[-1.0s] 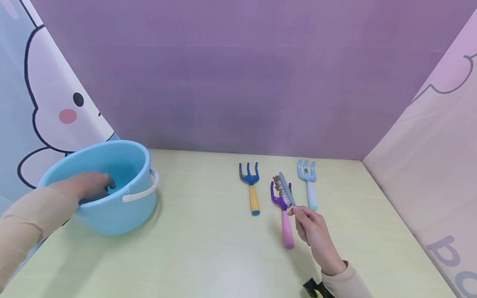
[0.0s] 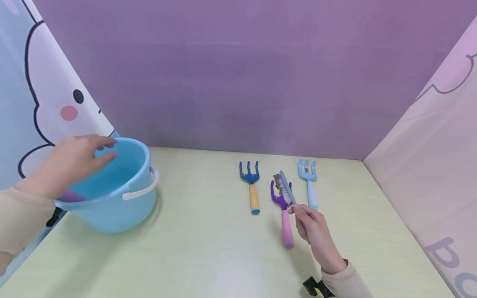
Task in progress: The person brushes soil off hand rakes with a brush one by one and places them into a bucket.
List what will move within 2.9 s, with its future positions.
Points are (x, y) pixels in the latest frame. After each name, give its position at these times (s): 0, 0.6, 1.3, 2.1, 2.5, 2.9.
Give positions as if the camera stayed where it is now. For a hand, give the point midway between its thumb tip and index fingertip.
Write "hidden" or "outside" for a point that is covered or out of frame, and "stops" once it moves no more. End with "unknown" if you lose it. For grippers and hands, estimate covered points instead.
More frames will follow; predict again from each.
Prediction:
left hand: (115, 151) (166, 183) (224, 203) (253, 193) (253, 193) (246, 193)

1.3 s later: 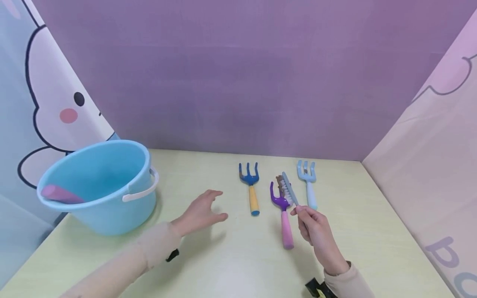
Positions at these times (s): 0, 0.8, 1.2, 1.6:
left hand: (223, 204) (252, 194) (252, 194) (246, 194)

